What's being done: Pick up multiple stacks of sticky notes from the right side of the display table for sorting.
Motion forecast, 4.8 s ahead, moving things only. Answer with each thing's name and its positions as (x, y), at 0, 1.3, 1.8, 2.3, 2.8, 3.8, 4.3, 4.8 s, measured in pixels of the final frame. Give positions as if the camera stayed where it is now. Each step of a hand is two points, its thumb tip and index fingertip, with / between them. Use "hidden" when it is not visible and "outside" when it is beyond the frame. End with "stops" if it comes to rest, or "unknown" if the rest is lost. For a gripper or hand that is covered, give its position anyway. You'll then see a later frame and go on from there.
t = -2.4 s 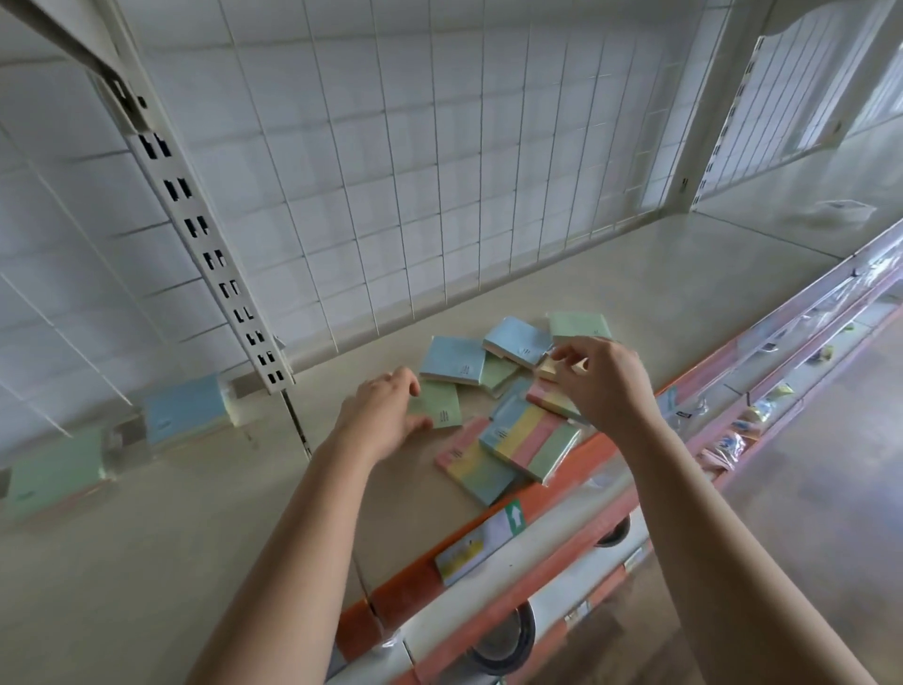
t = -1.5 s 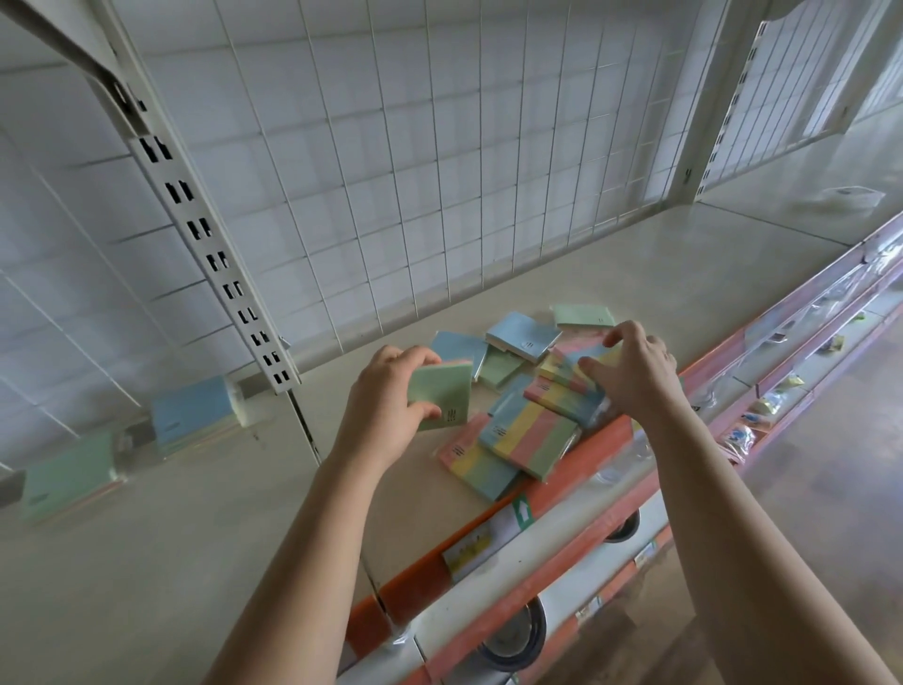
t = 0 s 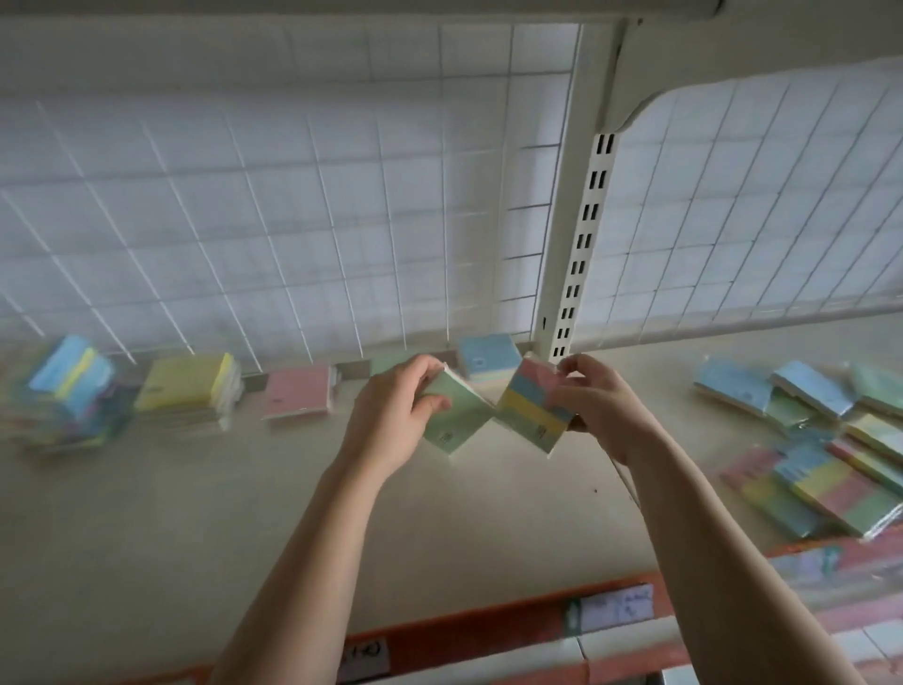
green sticky note pad: (456, 411) (108, 477) (18, 504) (14, 504) (8, 508) (125, 470) (307, 423) (399, 392)
striped multicolor sticky note pad: (536, 404) (173, 376) (32, 360) (19, 362) (26, 359) stops
left hand: (446, 401)/(444, 376) (81, 464)/(78, 431) outside outside outside (101, 453)/(105, 417) (293, 406)/(299, 378) (390, 370)/(399, 347)
right hand: (550, 401)/(555, 382) (178, 368)/(184, 342) (49, 361)/(14, 339) (12, 357)/(14, 343) outside/(20, 351) (194, 383)/(184, 376) (385, 382)/(378, 375) (501, 407)/(494, 399)

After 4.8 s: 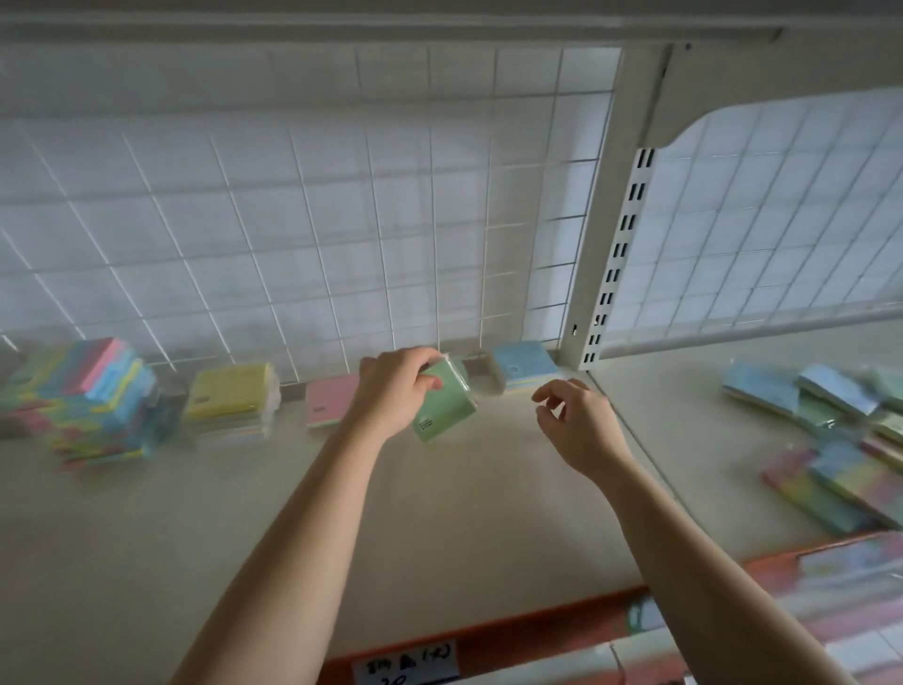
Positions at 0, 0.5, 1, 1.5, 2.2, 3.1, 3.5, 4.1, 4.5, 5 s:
green sticky note pad: (443, 398) (452, 391) (453, 388) (443, 378) stops
striped multicolor sticky note pad: (890, 428) (890, 428) (890, 428) (890, 428) (890, 428) (890, 428) (894, 431) (899, 435) outside outside
left hand: (434, 376)/(442, 354) (450, 373)/(450, 364) (475, 418)/(443, 378) (438, 401)/(439, 375) (449, 404)/(434, 383) (689, 402)/(686, 378) (809, 435)/(807, 410) (845, 447)/(840, 426) (861, 463)/(831, 435) outside/(831, 451)
right hand: (543, 412)/(535, 404) (565, 424)/(550, 418) (560, 424)/(547, 419) (559, 424)/(546, 418) (562, 426)/(549, 421) (754, 403)/(740, 392) outside/(897, 429) outside outside outside

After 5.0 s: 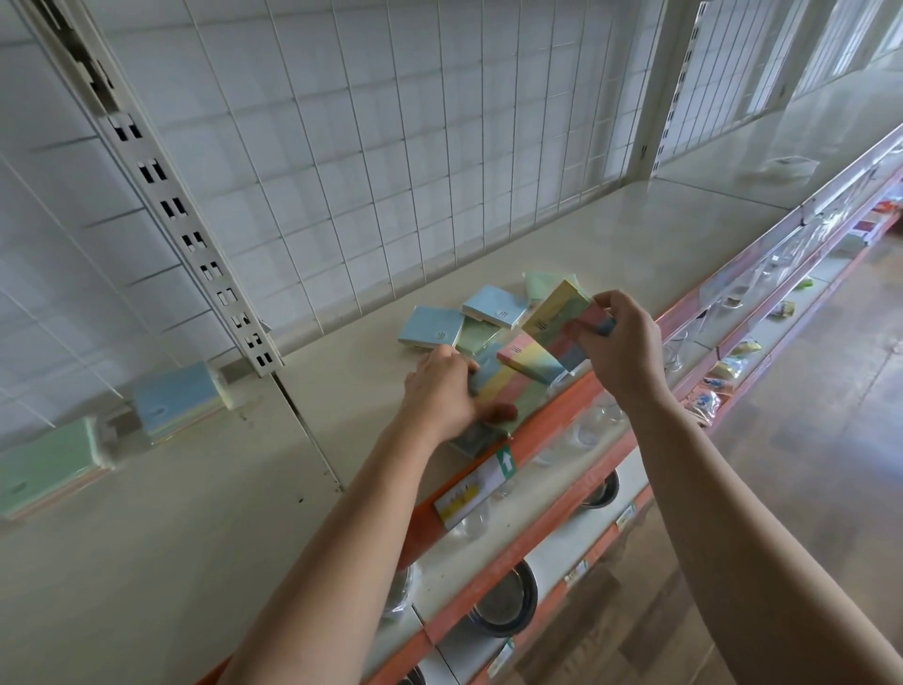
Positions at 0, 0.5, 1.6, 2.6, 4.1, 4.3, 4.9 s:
striped multicolor sticky note pad: (567, 323) (549, 320) (94, 466) outside hidden hidden hidden
striped multicolor sticky note pad: (508, 391) (487, 385) outside outside outside outside outside
left hand: (525, 413)/(478, 374) (476, 391)/(456, 350) outside outside outside outside outside
right hand: (570, 326)/(585, 309) (551, 329)/(563, 299) (60, 492)/(42, 480) outside outside outside outside

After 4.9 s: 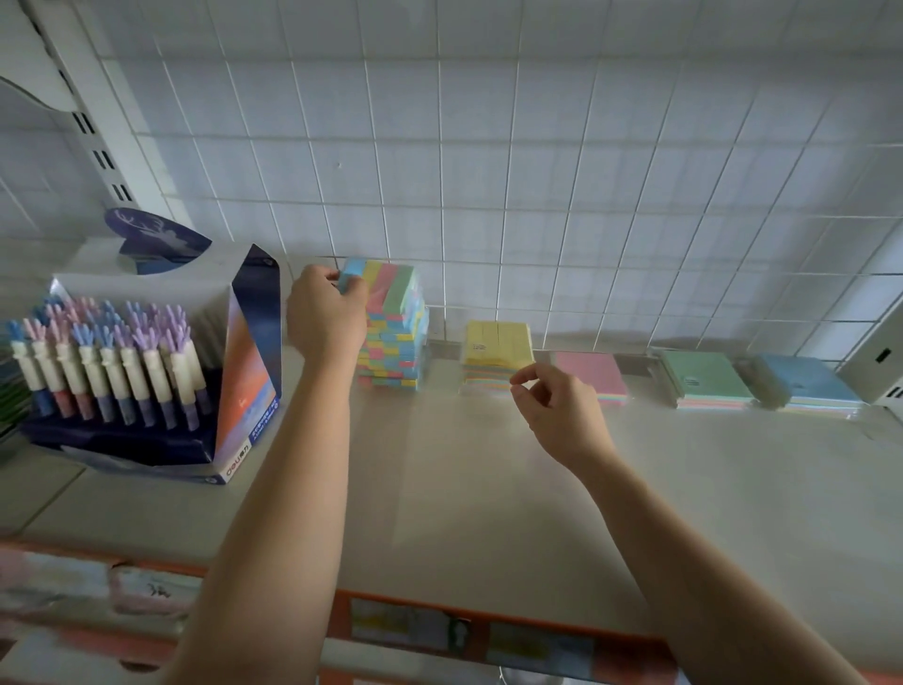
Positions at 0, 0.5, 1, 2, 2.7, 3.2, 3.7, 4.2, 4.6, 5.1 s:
left hand: (344, 275)/(330, 274) (393, 307)/(378, 289) (392, 303)/(375, 287) (679, 402)/(678, 373) outside outside outside outside outside outside
right hand: (519, 390)/(514, 392) (521, 393)/(515, 395) (520, 396)/(513, 397) (744, 426)/(737, 419) outside outside outside outside outside outside

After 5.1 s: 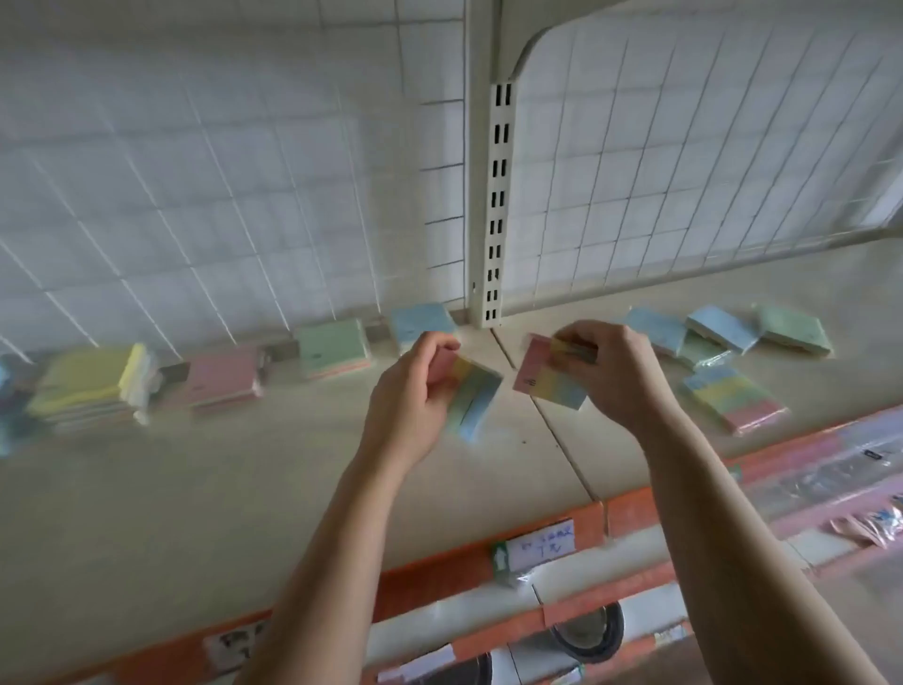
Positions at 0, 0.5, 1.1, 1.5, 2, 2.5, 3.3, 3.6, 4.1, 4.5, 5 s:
striped multicolor sticky note pad: (464, 391) (245, 419) (2, 447) outside outside outside outside outside outside outside outside
striped multicolor sticky note pad: (553, 371) (304, 396) (95, 448) (77, 459) (90, 456) (107, 452) (116, 451) (119, 451) (122, 450) (11, 404) outside
left hand: (449, 381)/(458, 348) (207, 413)/(216, 384) outside outside outside outside outside outside outside outside outside
right hand: (550, 360)/(551, 351) (315, 379)/(324, 371) (119, 431)/(122, 420) (98, 443)/(105, 430) (108, 442)/(112, 427) (124, 441)/(127, 428) (125, 438)/(126, 425) (125, 439)/(128, 425) (143, 445)/(129, 428) (34, 396)/(12, 375) outside

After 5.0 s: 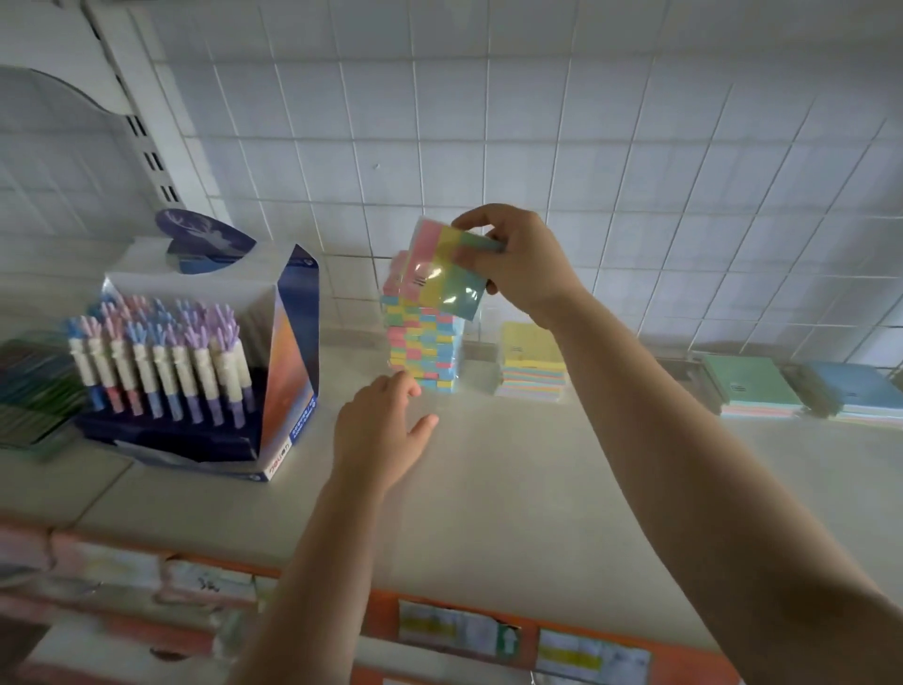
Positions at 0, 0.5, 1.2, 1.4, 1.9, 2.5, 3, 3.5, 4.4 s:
striped multicolor sticky note pad: (449, 268) (418, 272) (419, 272) (419, 268) (419, 268) (419, 268) hidden hidden hidden
left hand: (432, 415)/(413, 393) (436, 419)/(415, 400) (436, 416)/(413, 391) (436, 415)/(414, 387) (477, 417)/(465, 387) (766, 439)/(760, 395) outside outside outside
right hand: (456, 254)/(454, 231) (431, 262)/(437, 237) (421, 287)/(444, 268) (419, 284)/(440, 258) (514, 336)/(531, 304) (820, 415)/(833, 384) outside outside outside

